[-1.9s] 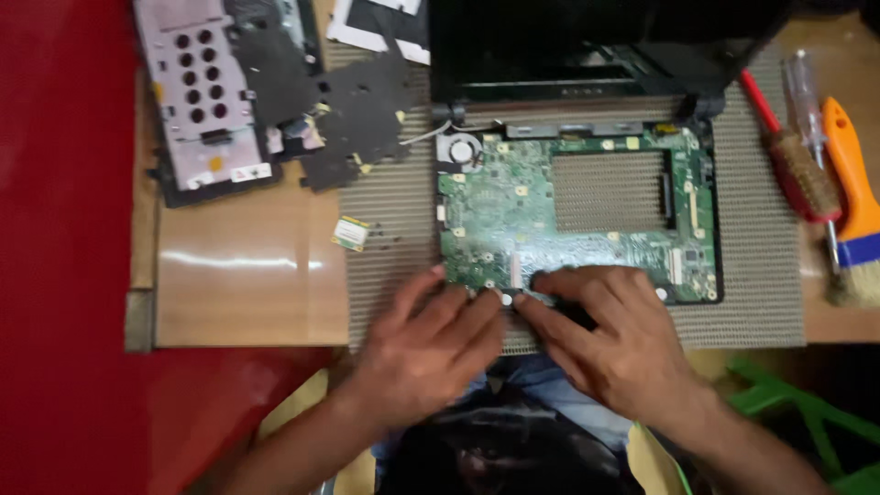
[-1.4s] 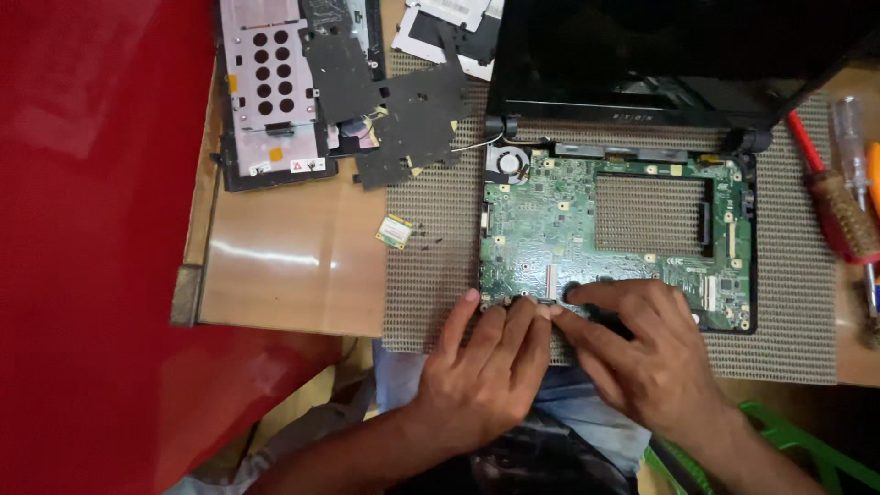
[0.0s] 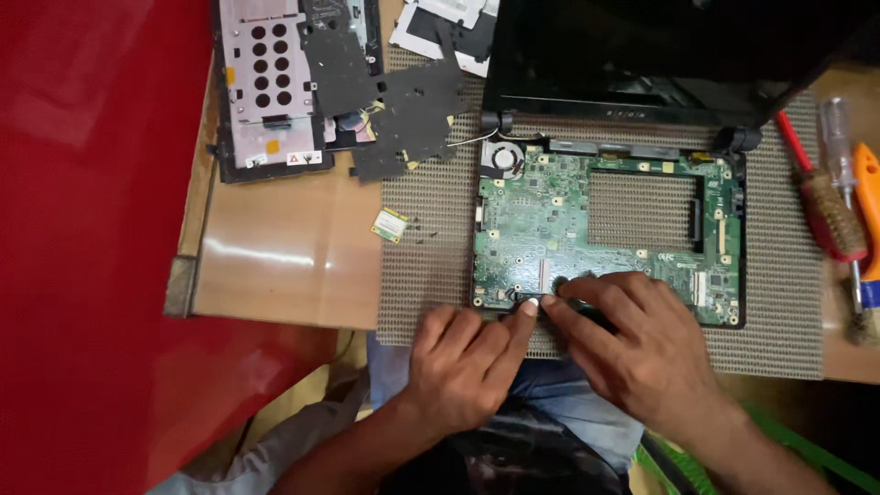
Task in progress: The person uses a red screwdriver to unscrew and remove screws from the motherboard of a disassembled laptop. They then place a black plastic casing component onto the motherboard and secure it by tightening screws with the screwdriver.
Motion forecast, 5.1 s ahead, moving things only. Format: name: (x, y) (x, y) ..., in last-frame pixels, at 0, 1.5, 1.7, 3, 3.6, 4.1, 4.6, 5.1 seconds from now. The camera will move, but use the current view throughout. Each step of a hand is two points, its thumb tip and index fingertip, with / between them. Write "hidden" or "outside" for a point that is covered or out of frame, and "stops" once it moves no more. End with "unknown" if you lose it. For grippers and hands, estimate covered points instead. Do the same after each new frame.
red screwdriver with brown grip: (817, 190) hidden (717, 231) (628, 234) (721, 272) (718, 287) (695, 320) (672, 314)
tiny black screw: hidden hidden hidden (468, 240) (549, 292) (537, 295) (521, 298) (504, 290)
left hand: (529, 323)/(534, 313) (510, 335)/(528, 320) (518, 340)/(532, 321) (515, 347)/(534, 325) (547, 333)/(529, 318) (533, 313)/(534, 315) (506, 308)/(511, 304) (495, 300)/(501, 294)
right hand: (558, 335)/(554, 307) outside (829, 209)/(780, 201) (660, 247)/(666, 214) (758, 277)/(739, 251) (747, 297)/(731, 266) (716, 335)/(723, 307) (691, 331)/(699, 305)

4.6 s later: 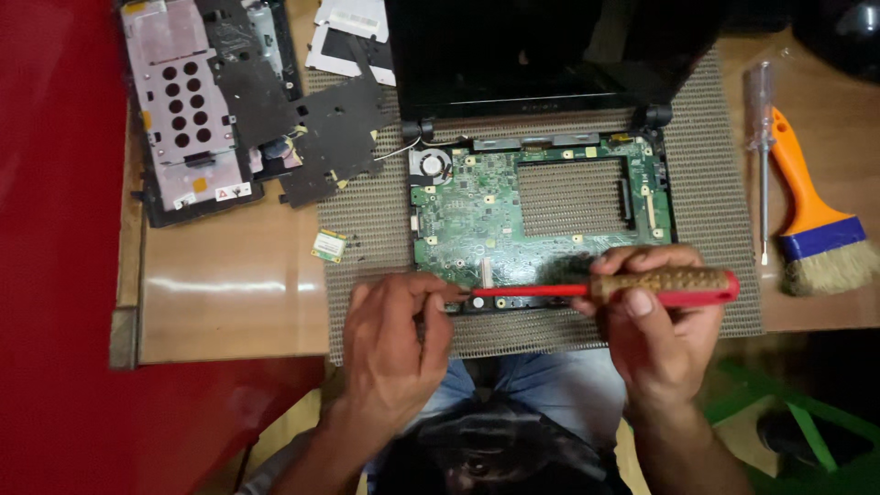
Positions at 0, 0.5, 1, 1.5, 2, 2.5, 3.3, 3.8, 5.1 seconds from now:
red screwdriver with brown grip: (608, 289) (588, 287) (589, 283) (586, 284) (587, 283) (587, 280) (598, 266) (656, 251) (631, 274)
tiny black screw: (452, 293) (438, 287) (437, 285) (437, 284) (436, 284) (434, 285) (445, 283) (501, 294) (498, 299)
left hand: (439, 304)/(444, 300) (431, 298)/(438, 291) (429, 301)/(433, 289) (430, 302)/(432, 289) (432, 300)/(436, 291) (432, 300)/(436, 291) (442, 302)/(436, 282) (471, 321)/(477, 310) (473, 312)/(478, 310)
right hand: (635, 300)/(640, 272) (613, 300)/(620, 274) (613, 296)/(618, 269) (612, 296)/(617, 270) (612, 294)/(619, 268) (611, 295)/(618, 266) (612, 286)/(609, 251) (677, 265)/(664, 236) (638, 293)/(645, 252)

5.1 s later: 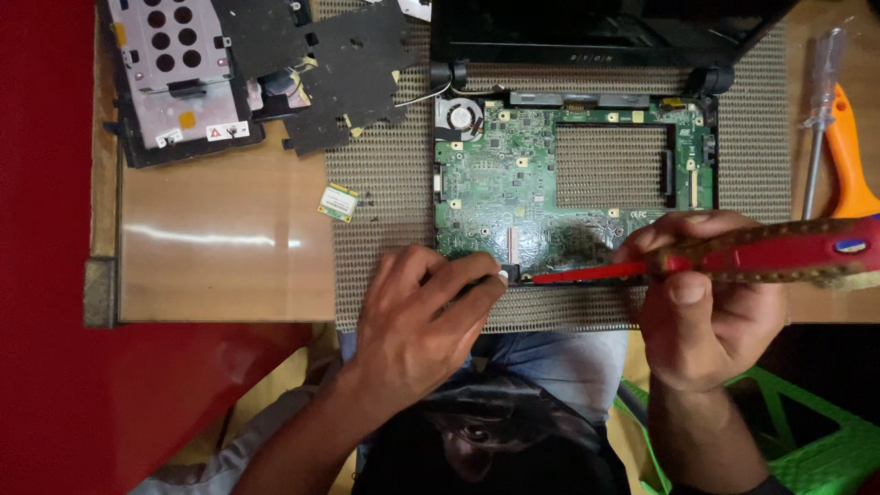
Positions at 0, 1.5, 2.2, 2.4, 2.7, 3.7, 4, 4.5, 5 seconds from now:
red screwdriver with brown grip: (681, 263) (558, 300) (576, 308) (577, 309) (578, 307) (597, 317) (588, 327) (603, 310) (595, 321)
right hand: (692, 285)/(697, 239) (602, 328)/(563, 280) (594, 372)/(611, 311) (631, 347)/(597, 308) (643, 354)/(591, 304) (604, 394)/(611, 312) (642, 379)/(604, 326) (597, 393)/(609, 295) (639, 362)/(596, 307)

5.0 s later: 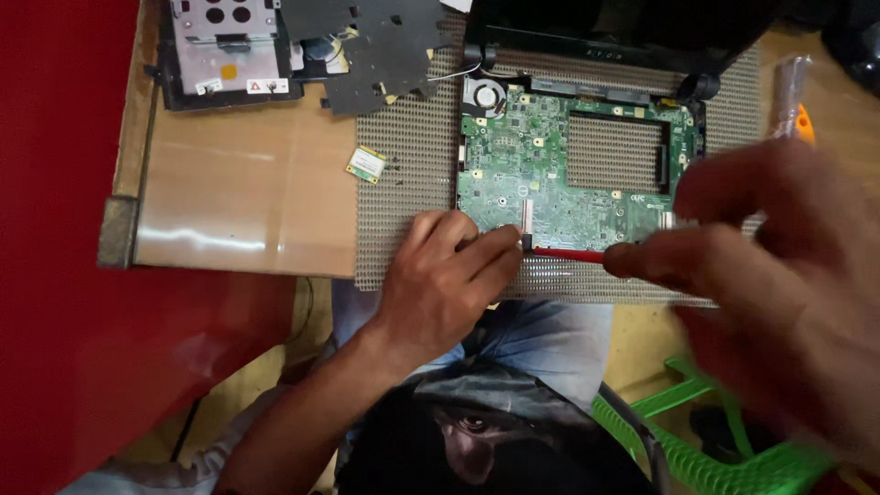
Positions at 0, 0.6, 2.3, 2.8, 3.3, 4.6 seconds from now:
red screwdriver with brown grip: (619, 260) (621, 269) hidden hidden (608, 257) (644, 260)
left hand: (516, 260)/(518, 262) (515, 255)/(517, 260) (513, 251)/(520, 255) (522, 259)/(519, 239) (496, 246)/(515, 251) (514, 258)/(506, 250)
right hand: (658, 294)/(622, 246) (628, 365)/(626, 266) unknown

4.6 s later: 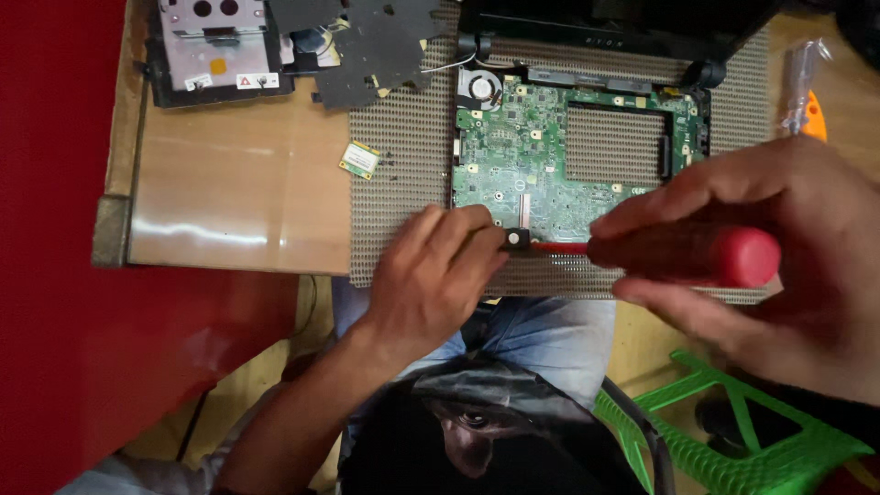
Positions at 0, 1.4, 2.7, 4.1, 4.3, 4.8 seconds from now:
red screwdriver with brown grip: (639, 253) (526, 168) (685, 237) (658, 242) stops
tiny black screw: hidden (386, 180) (502, 230) (492, 240) stops
left hand: (509, 251)/(501, 244) (508, 294)/(497, 262) (507, 285)/(503, 257) (500, 274)/(504, 254) stops
right hand: (620, 312)/(667, 203) (555, 190)/(576, 151) (748, 257)/(767, 224) (711, 257)/(731, 226) stops

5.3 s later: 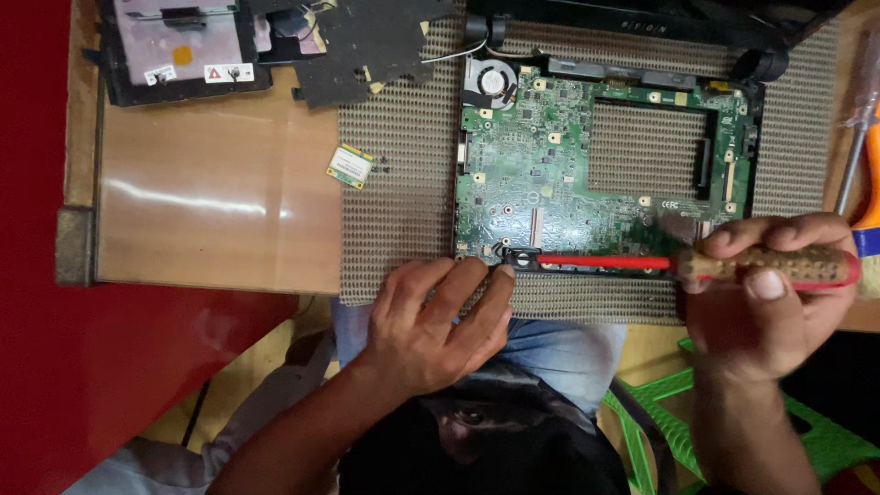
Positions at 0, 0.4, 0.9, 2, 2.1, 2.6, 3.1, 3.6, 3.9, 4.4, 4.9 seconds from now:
red screwdriver with brown grip: (694, 265) (694, 265) (700, 262) (701, 250) (704, 253) (701, 265) (696, 270) (683, 274) (675, 276) (667, 318) (675, 353)
tiny black screw: (505, 256) (504, 256) (507, 253) hidden hidden hidden hidden (493, 274) (485, 279) (458, 279) (463, 284)
left hand: (508, 305)/(511, 281) (506, 305)/(511, 282) (506, 304)/(509, 283) (522, 316)/(511, 285) (519, 314)/(505, 285) (516, 295)/(520, 279) (504, 287)/(507, 278) (495, 292)/(496, 282) (488, 300)/(489, 286) (452, 309)/(462, 285) (459, 310)/(471, 290)
right hand: (762, 284)/(788, 251) (758, 282)/(787, 249) (766, 279)/(789, 250) (769, 239)/(773, 232) (775, 243)/(779, 233) (771, 265)/(780, 244) (775, 279)/(777, 253) (764, 283)/(763, 257) (754, 286)/(755, 259) (700, 357)/(760, 323) (703, 386)/(783, 367)

